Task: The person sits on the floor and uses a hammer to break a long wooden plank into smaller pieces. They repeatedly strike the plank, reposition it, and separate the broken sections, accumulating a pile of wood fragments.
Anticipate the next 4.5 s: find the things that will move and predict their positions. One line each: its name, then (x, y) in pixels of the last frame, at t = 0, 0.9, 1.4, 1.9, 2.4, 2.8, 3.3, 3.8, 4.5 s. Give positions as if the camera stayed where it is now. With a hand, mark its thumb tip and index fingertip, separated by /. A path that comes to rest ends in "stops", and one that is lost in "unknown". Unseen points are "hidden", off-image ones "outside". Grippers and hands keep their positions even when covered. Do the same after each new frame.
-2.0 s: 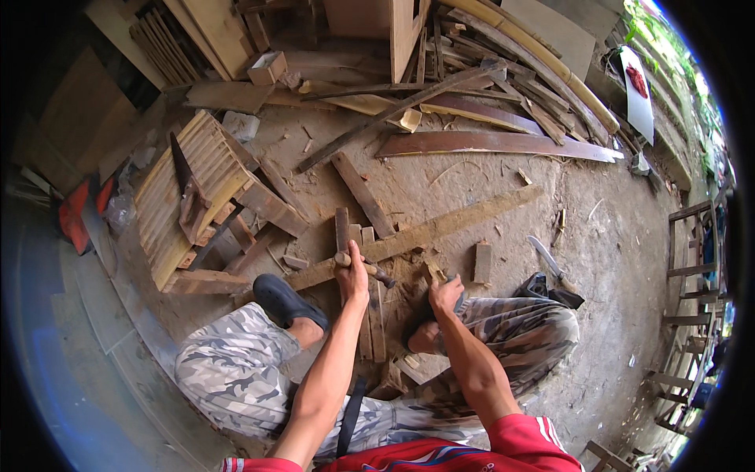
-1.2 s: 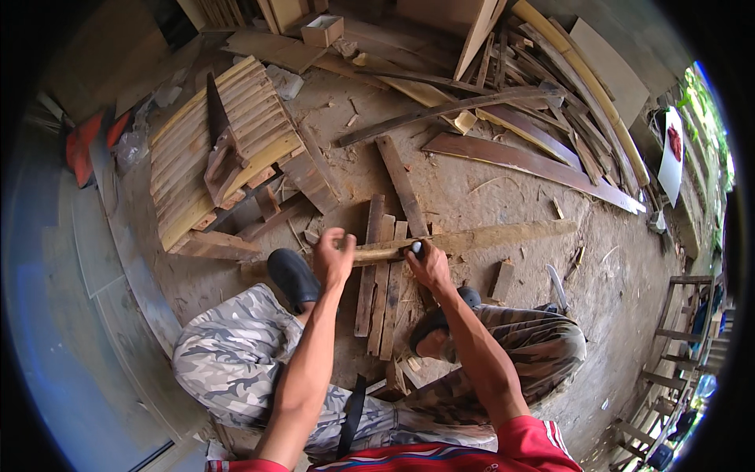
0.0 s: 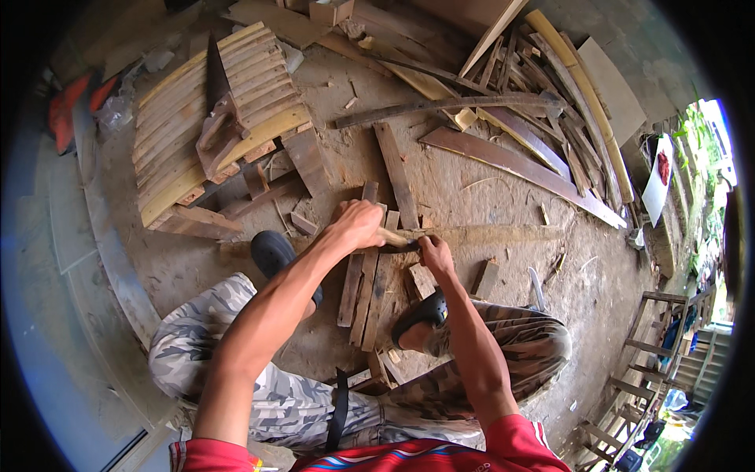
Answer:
claw hammer with wooden handle: (393, 238) (364, 251) (361, 255) (355, 253) (358, 250) (405, 277) (405, 305) (394, 313) (388, 319)
left hand: (379, 243)/(367, 229) (342, 265)/(336, 240) (344, 264)/(339, 228) (346, 264)/(335, 222) (343, 263)/(340, 243) (386, 303)/(384, 297) (391, 301)/(385, 296) (375, 248)/(370, 242) (354, 246)/(348, 225)
right hand: (422, 238)/(421, 244) (390, 245)/(403, 244) (373, 260)/(383, 254) (372, 258)/(378, 252) (387, 248)/(394, 241) (405, 261)/(394, 277) (393, 303)/(408, 307) (390, 315)/(398, 314) (385, 315)/(390, 316)

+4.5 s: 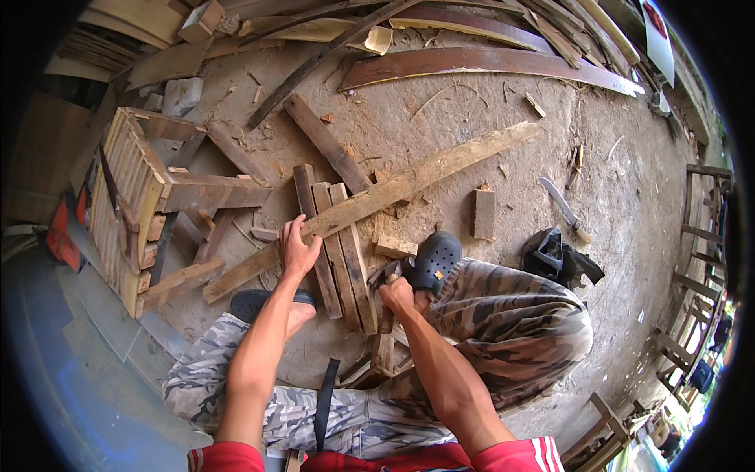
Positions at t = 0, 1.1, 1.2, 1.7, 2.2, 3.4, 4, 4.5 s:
claw hammer with wooden handle: (390, 289) (413, 279) (412, 281) (411, 284) (409, 291) (445, 335) (464, 307) (465, 309)
long rough wooden plank: (373, 199) (341, 245) (343, 249) (349, 251) (353, 245) (338, 240) (354, 302) (353, 322)
left hand: (317, 235)/(303, 217) (344, 262)/(328, 231) (346, 264)/(329, 233) (340, 274)/(322, 254) (330, 271)/(321, 250) (271, 364)/(282, 291) (291, 409)/(319, 361) (306, 419)/(326, 374)
right hand: (384, 287)/(394, 285) (403, 283)/(409, 286) (404, 284)/(410, 287) (400, 285)/(406, 288) (399, 290)/(403, 291) (427, 317)/(453, 256) (437, 298)/(450, 251) (437, 297)/(460, 247)

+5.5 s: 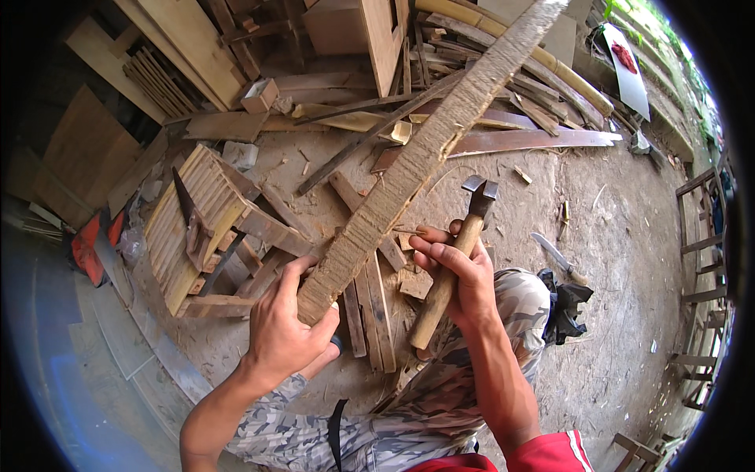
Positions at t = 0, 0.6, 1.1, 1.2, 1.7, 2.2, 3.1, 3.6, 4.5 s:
claw hammer with wooden handle: (455, 260) (434, 296) (455, 238) (454, 240) (458, 237) (433, 288) (421, 252) (387, 248) (402, 285)
long rough wooden plank: (407, 177) (442, 236) (427, 281) (426, 283) (432, 275) (446, 251) (308, 150) (249, 194) (285, 184)
left hand: (329, 306)/(313, 261) (346, 302)/(325, 264) (337, 319)/(338, 281) (336, 323)/(339, 285) (349, 298)/(339, 266) (371, 278)/(406, 251) (332, 251)/(315, 220) (287, 260)/(277, 238) (338, 293)/(340, 277)
right hand: (437, 246)/(449, 228) (445, 243)/(439, 231) (449, 243)/(446, 238) (451, 246)/(446, 237) (456, 245)/(444, 238) (449, 237)/(444, 235) (397, 242)/(403, 230) (370, 259)/(382, 226) (380, 292)/(402, 264)

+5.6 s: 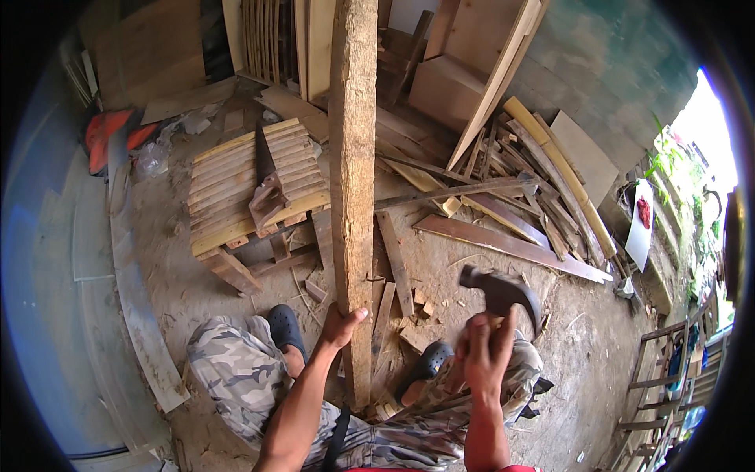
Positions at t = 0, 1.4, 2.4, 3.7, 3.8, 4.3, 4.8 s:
claw hammer with wooden handle: (492, 316) (486, 327) (416, 332) (399, 273) (386, 268) (400, 262) (410, 254)
long rough wooden plank: (354, 201) (376, 220) (331, 221) (337, 212) (335, 216) (330, 213) (337, 215)
left hand: (364, 310)/(367, 304) (369, 330)/(371, 322) (351, 277)/(365, 278) (372, 282)/(361, 277) (374, 286)/(364, 283) (371, 285)/(367, 288) (371, 288)/(367, 294)
right hand: (476, 317)/(484, 307) (473, 325)/(477, 318) (404, 332)/(415, 330) (378, 268)/(390, 265) (376, 271)/(386, 264) (382, 261)/(394, 261) (389, 256)/(399, 252)

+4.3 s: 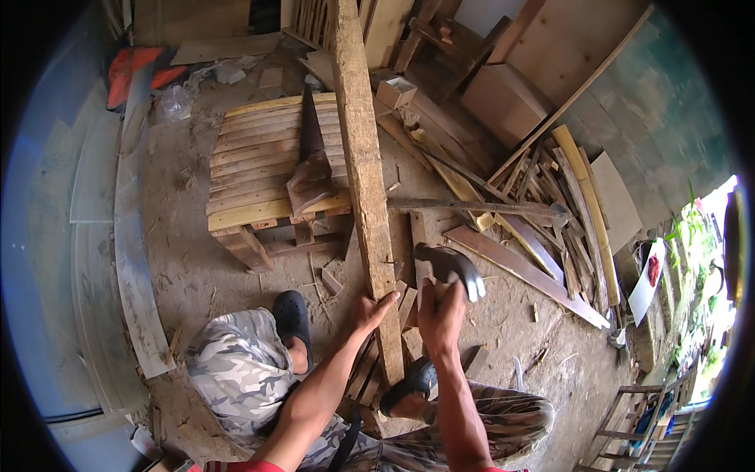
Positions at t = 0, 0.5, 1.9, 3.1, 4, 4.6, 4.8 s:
claw hammer with wooden handle: (446, 287) (463, 285) (416, 293) (462, 344) (436, 358) (453, 335) (450, 330)
long rough wooden plank: (369, 206) (375, 209) (365, 202) (424, 242) (437, 240) (401, 274) (401, 310)
left hand: (399, 294)/(390, 294) (396, 296)/(388, 299) (395, 293)/(387, 301) (426, 303)/(396, 279) (430, 296)/(397, 279) (407, 293)/(384, 282) (401, 309)/(380, 299)
right hand: (427, 282)/(439, 284) (440, 281)/(450, 278) (409, 295)/(415, 283) (449, 336)/(458, 338) (412, 351)/(430, 343) (447, 324)/(458, 318) (447, 323)/(454, 318)

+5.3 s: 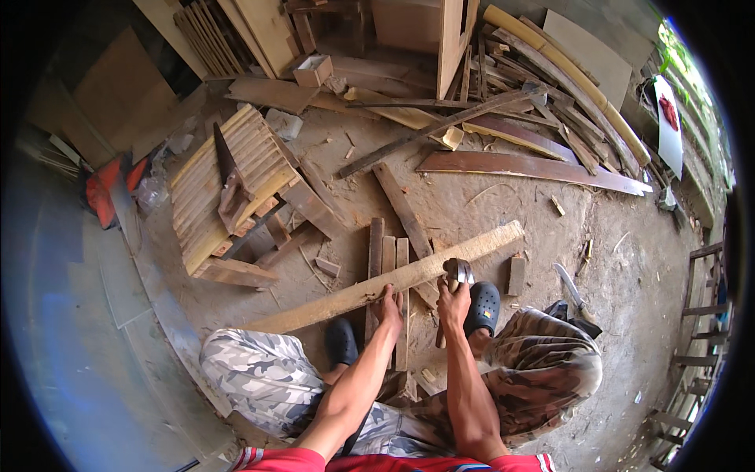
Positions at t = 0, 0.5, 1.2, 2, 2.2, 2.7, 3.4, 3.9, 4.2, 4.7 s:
claw hammer with wooden handle: (451, 293) (465, 301) (444, 322) (417, 305) (418, 295) (420, 293) (411, 292) (413, 296) (419, 297) (405, 304)
long rough wooden plank: (383, 284) (404, 282) (410, 295) stops
left hand: (390, 283)/(383, 283) (428, 277)/(435, 282) (385, 320)/(377, 297) (390, 310)/(386, 297) (394, 305)/(389, 294) (399, 304)/(392, 293) (397, 302)/(391, 288) (411, 306)/(404, 290) (435, 301)/(433, 295) (422, 307)/(414, 307)
right hand: (445, 279)/(456, 277) (457, 286)/(462, 288) (434, 307)/(435, 313) (428, 293)/(422, 299) (441, 282)/(437, 286) (441, 280)/(441, 280) (424, 282)/(428, 272) (423, 285)/(428, 281) (426, 277)/(426, 284) (455, 248)/(450, 235)

